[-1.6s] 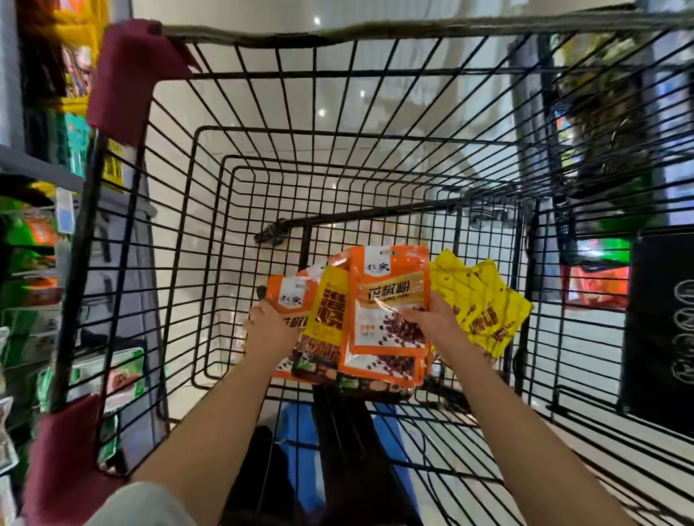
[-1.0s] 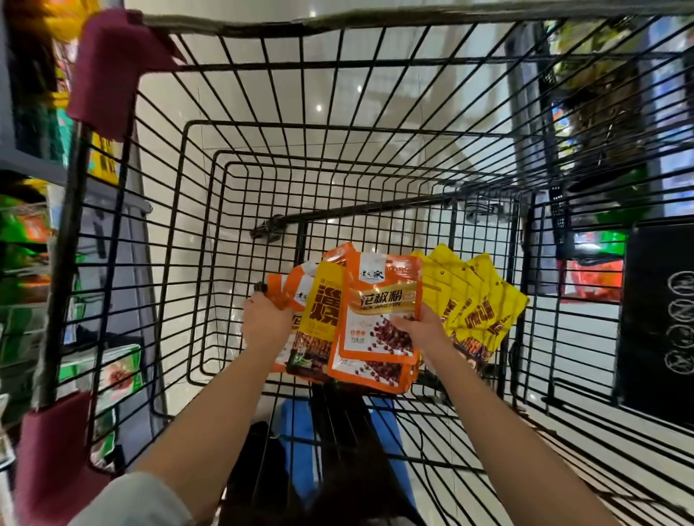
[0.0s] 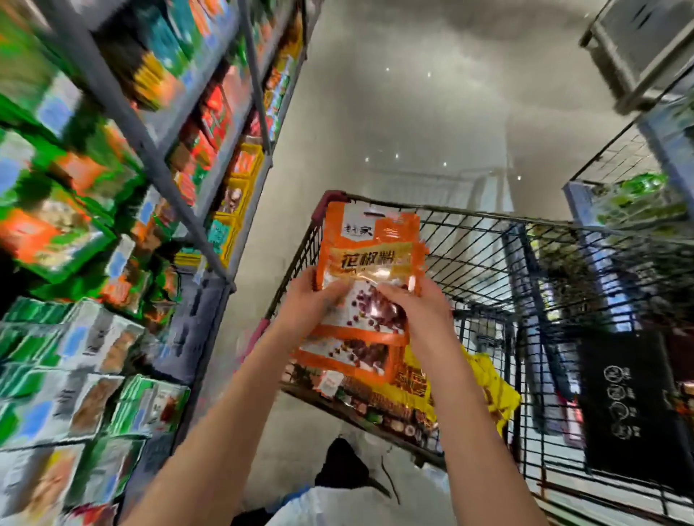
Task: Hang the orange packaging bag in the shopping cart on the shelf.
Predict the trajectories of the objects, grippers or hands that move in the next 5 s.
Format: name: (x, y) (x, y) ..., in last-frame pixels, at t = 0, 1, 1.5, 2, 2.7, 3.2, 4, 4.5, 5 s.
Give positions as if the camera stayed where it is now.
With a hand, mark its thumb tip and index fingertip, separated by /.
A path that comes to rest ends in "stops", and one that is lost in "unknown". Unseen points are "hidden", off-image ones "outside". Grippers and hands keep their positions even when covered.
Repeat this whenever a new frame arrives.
orange pepper powder packet: (367, 273) outside hidden hidden hidden hidden hidden hidden hidden
orange pepper powder packet: (349, 354) outside outside hidden hidden hidden hidden hidden hidden
left hand: (350, 279)/(343, 275) outside unknown
right hand: (375, 284)/(384, 270) outside unknown

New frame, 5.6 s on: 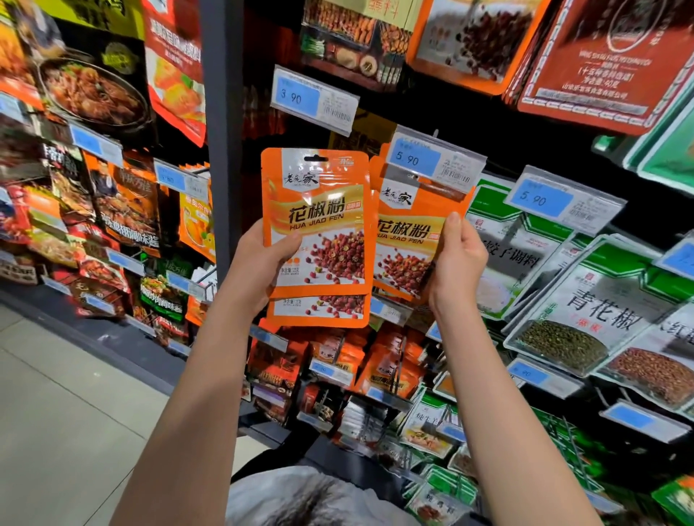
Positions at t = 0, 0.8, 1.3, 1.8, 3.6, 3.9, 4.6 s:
orange pepper powder packet: (318, 223) (307, 224) (311, 225) (313, 227) (320, 225) (320, 226) (372, 243)
orange pepper powder packet: (414, 233) (400, 235) (406, 225) (410, 208) hidden hidden hidden
orange pepper powder packet: (319, 309) (309, 310) (314, 311) (315, 312) (407, 208) (400, 201) hidden
left hand: (300, 231)/(299, 216) (291, 233)/(290, 221) (295, 234)/(295, 219) (297, 236)/(297, 220) (305, 233)/(306, 218) (306, 234)/(306, 222) (353, 242)/(357, 234)
right hand: (451, 217)/(446, 239) (440, 216)/(434, 237) (446, 211)/(449, 231) (444, 202)/(442, 201) (444, 204)/(444, 195) (438, 196)/(423, 198) (397, 225)/(393, 220)

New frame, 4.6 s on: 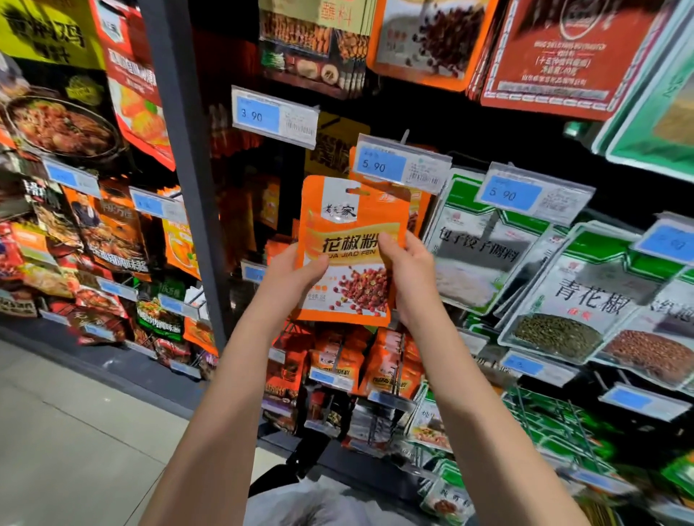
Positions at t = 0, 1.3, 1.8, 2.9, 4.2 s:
orange pepper powder packet: (350, 252) (374, 243) (375, 236) (378, 230) (370, 251)
left hand: (331, 253)/(334, 244) (353, 236)/(354, 246) (355, 227)/(348, 243) (353, 222)/(355, 232) (346, 243)/(348, 255)
right hand: (374, 231)/(370, 227) (408, 215)/(400, 243) (417, 208)/(406, 224) (420, 207)/(411, 213) (416, 220)/(420, 213)

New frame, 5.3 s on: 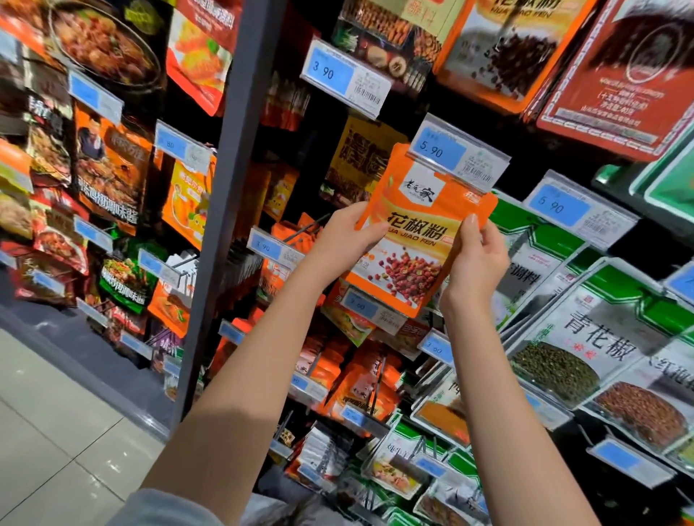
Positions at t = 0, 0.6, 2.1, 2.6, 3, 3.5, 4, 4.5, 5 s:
orange pepper powder packet: (418, 231) (414, 224) (427, 202) stops
left hand: (390, 217)/(390, 227) (388, 207)/(385, 212) (566, 399)/(565, 411) outside unknown
right hand: (467, 210)/(468, 214) (458, 211)/(453, 210) (624, 432)/(605, 437) unknown

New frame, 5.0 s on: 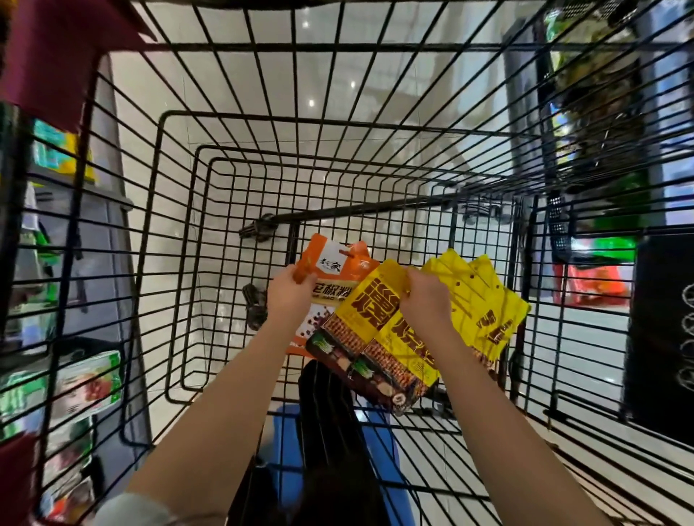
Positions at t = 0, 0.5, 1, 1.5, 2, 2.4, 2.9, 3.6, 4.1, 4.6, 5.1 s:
orange pepper powder packet: (327, 291) (302, 260) (172, 328) hidden hidden hidden hidden hidden hidden hidden hidden
yellow seasoning packets: (376, 336) (364, 352) (364, 352) (364, 352) hidden hidden hidden hidden hidden hidden hidden
left hand: (313, 273)/(315, 274) (272, 231)/(273, 214) (84, 271)/(60, 253) unknown
right hand: (407, 291)/(404, 275) (359, 280)/(379, 245) (278, 317)/(258, 308) unknown

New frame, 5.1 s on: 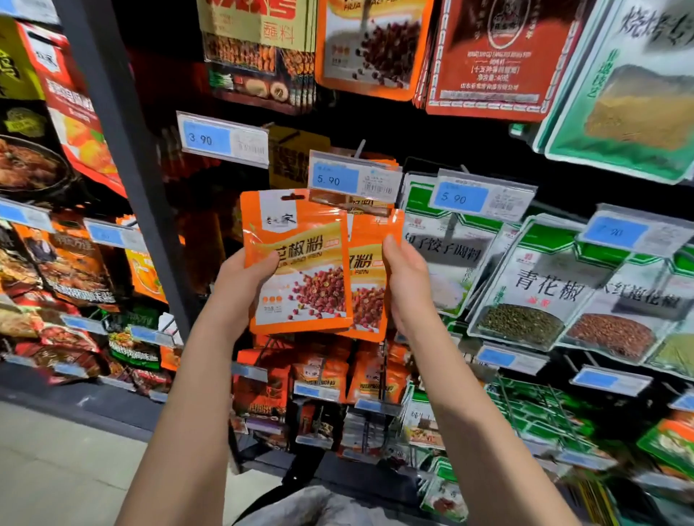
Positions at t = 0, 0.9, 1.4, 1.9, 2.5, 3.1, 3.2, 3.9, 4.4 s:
orange pepper powder packet: (297, 261) (277, 264) (280, 261) (278, 257) (303, 266) (333, 251) (333, 251) (343, 235) (352, 212)
orange pepper powder packet: (368, 273) (354, 245) (356, 230) (344, 215) (361, 213) hidden hidden hidden hidden
left hand: (277, 252)/(283, 243) (257, 257)/(264, 249) (260, 251)/(266, 243) (260, 248)/(266, 241) (281, 250)/(290, 246) (310, 235)/(321, 231) (309, 235)/(320, 232) (320, 221)/(326, 235) (329, 200)/(320, 215)
right hand: (380, 225)/(374, 230) (376, 218)/(364, 217) (385, 210)/(382, 205) (372, 218)/(375, 208) (345, 243)/(346, 241) (367, 217)/(361, 217) (365, 209)/(368, 215) (386, 207)/(376, 208) (355, 217)/(386, 203)

